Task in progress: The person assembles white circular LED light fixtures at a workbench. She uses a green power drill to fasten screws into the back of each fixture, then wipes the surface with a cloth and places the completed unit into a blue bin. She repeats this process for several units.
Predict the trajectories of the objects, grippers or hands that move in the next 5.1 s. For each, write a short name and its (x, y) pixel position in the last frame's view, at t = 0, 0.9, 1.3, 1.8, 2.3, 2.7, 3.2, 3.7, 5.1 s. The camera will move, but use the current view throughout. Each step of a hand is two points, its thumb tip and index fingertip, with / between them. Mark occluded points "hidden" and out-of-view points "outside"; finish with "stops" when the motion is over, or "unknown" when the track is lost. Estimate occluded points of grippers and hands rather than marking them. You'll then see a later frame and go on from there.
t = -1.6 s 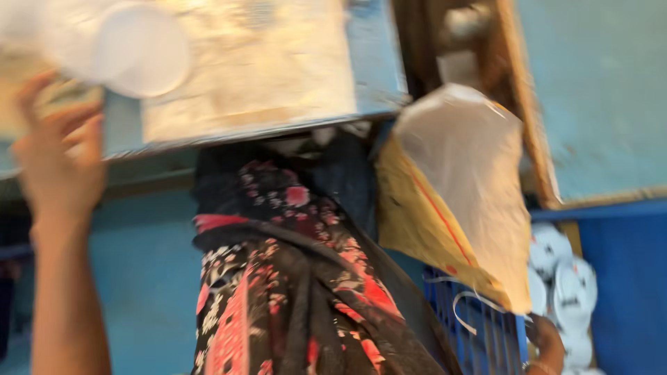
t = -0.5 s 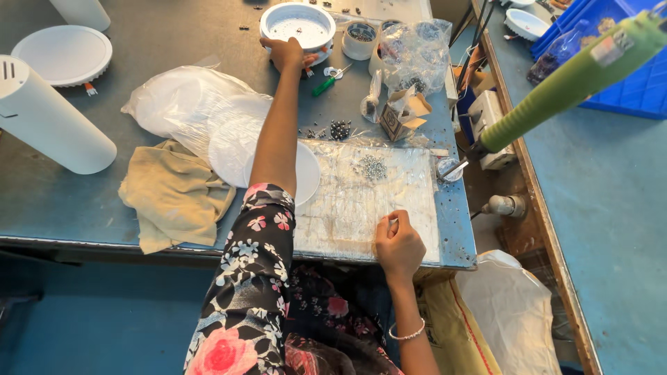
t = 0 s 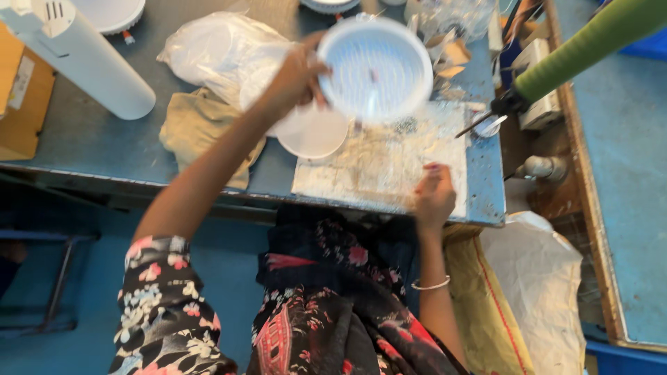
white round LED light housing: (375, 69) (366, 172) (366, 172) (366, 173) (380, 176) (382, 186) (379, 193) (376, 170) (374, 169)
white round diffuser cover: (312, 127) (299, 115) (314, 185) (496, 225) (437, 236) (375, 233) (368, 229) (372, 189) (373, 177)
left hand: (327, 69)/(327, 39) (290, 144)/(289, 141) (286, 183)/(288, 175) (327, 181)/(314, 166) (362, 164)/(352, 153) (353, 189)/(335, 183) (361, 202)/(347, 193) (370, 185)/(384, 149) (369, 167)/(374, 139)
right hand: (434, 166)/(425, 169) (442, 171)/(419, 176) (393, 196)/(401, 173) (513, 236)/(506, 223) (476, 262)/(473, 256) (411, 256)/(400, 251) (400, 245)/(390, 237) (386, 190)/(401, 169) (387, 185)/(419, 164)

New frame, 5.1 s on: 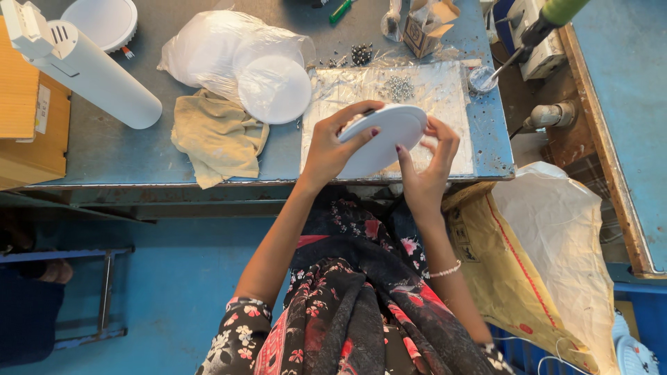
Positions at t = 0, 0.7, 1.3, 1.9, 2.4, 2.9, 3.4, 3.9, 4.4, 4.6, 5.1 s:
white round LED light housing: (381, 135) (372, 137) (392, 162) (393, 177) (388, 177) (384, 175) (390, 170) (400, 174) (391, 177) stops
left hand: (376, 132)/(377, 104) (352, 133)/(348, 106) (386, 181)/(389, 126) (390, 194)/(388, 134) (385, 192)/(375, 146) (379, 189)/(389, 155) (381, 186)/(386, 157) (391, 190)/(401, 165) (399, 192)/(409, 164) (402, 191)/(410, 160) (402, 189)/(410, 158)
right hand: (397, 149)/(426, 123) (403, 166)/(403, 144) (387, 170)/(398, 146) (401, 140)/(406, 156) (392, 137)/(396, 153) (390, 133)/(400, 161) (422, 109)/(422, 105) (406, 104)/(408, 101) (417, 184)/(413, 178) (415, 180)/(414, 178) (410, 181)/(416, 177)

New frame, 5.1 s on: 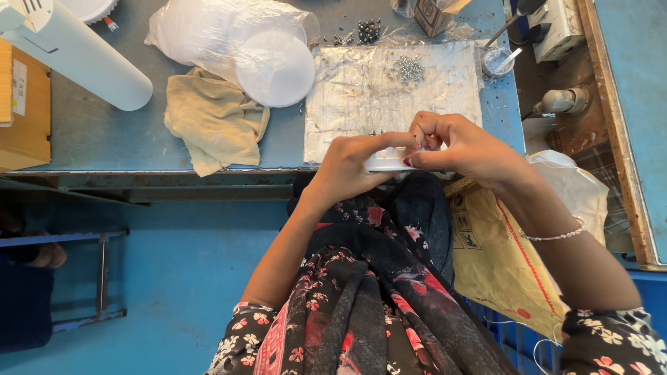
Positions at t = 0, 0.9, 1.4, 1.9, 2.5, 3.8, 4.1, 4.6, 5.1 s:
white round LED light housing: (388, 157) (395, 154) (405, 148) (392, 159) (400, 151) (407, 147) (414, 148) (415, 158) (412, 163)
green power drill: (526, 8) (526, 8) (526, 8) (526, 8) (526, 8) (526, 8) (526, 8) outside (599, 180)
left hand: (399, 174)/(410, 141) (412, 170)/(418, 138) (404, 166)/(413, 136) (404, 172)/(412, 146) (417, 167)/(420, 134) (420, 162)/(427, 130) (416, 163)/(426, 134) (409, 173)/(425, 151) (413, 183)/(429, 168)
right hand: (409, 166)/(414, 162) (418, 160)/(425, 156) (446, 133)/(437, 129) (424, 162)/(415, 155) (425, 152)/(430, 153) (429, 150)/(434, 146) (473, 99)/(473, 97) outside/(666, 20) outside

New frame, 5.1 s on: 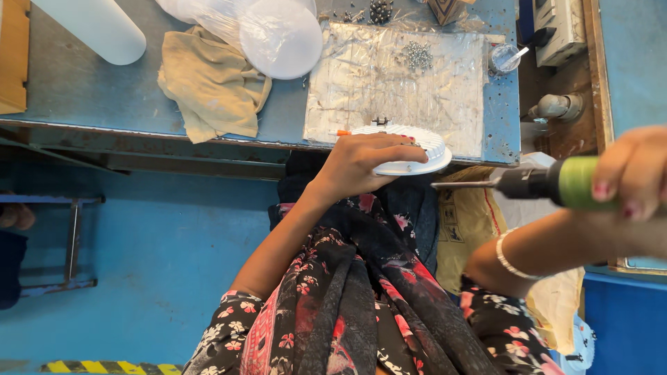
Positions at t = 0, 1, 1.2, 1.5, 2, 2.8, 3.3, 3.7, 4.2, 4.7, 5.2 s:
white round LED light housing: (404, 149) (405, 150) (406, 150) (409, 146) (417, 140) (411, 125) (379, 110) (387, 115) (389, 136) (380, 139) (374, 143)
green power drill: (584, 182) (555, 180) (550, 179) (556, 174) (568, 161) (592, 97) outside outside stops
left hand: (403, 170)/(421, 155) (409, 174)/(430, 158) (412, 174)/(432, 158) (419, 169)/(437, 151) (428, 159)/(443, 132) (414, 138)/(416, 103) (347, 100)/(337, 76) (349, 110)/(339, 81) (382, 146)/(408, 86) (377, 156)/(381, 118) (370, 157)/(384, 135)
right hand: outside/(656, 193) outside/(641, 202) outside/(636, 199) outside/(641, 197) outside/(650, 176) outside/(647, 74) (612, 6)/outside (424, 139)/(422, 119) (404, 144)/(390, 117) (383, 162)/(391, 133) (393, 112)/(384, 131)

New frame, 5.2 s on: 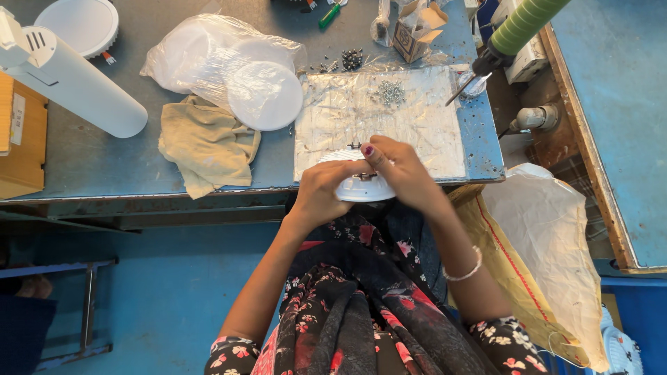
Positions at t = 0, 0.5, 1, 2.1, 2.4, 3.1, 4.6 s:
white round LED light housing: (361, 177) (372, 171) (378, 165) (379, 160) (379, 159) (379, 162) (384, 165)
left hand: (359, 190)/(368, 169) (367, 185)/(373, 164) (370, 177)/(377, 150) (379, 169)/(387, 141) (378, 167)/(387, 139) (381, 171)/(391, 143) (383, 171)/(394, 145)
right hand: (373, 147)/(369, 165) (401, 108)/(402, 104) (414, 131)/(411, 126) (397, 162)/(396, 156) (399, 161)/(396, 155) (402, 170)/(392, 166) (402, 163)/(401, 161)

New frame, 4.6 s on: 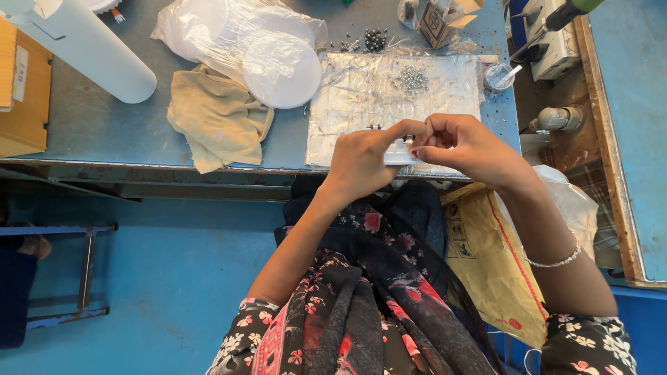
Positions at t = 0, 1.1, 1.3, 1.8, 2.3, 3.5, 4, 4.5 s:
white round LED light housing: (399, 152) (407, 150) (410, 151) (411, 151) (408, 150) (389, 124) (364, 169) (481, 211)
white round diffuser cover: hidden hidden hidden hidden hidden hidden (364, 169) (481, 211)
green power drill: (568, 12) (605, 70) (577, 151) (579, 147) (572, 142) (575, 51) (498, 51) (547, 22)
left hand: (396, 159)/(412, 132) (393, 160)/(416, 138) (397, 167)/(426, 145) (399, 166)/(430, 144) (398, 167)/(431, 143) (395, 139)/(382, 105) (327, 155)/(328, 135) (411, 195)/(411, 163)
right hand: (418, 152)/(417, 150) outside/(649, 47) outside/(645, 149) outside/(661, 101) outside/(647, 98) outside/(606, 48) (549, 42)/(544, 25) (536, 228)/(514, 228)

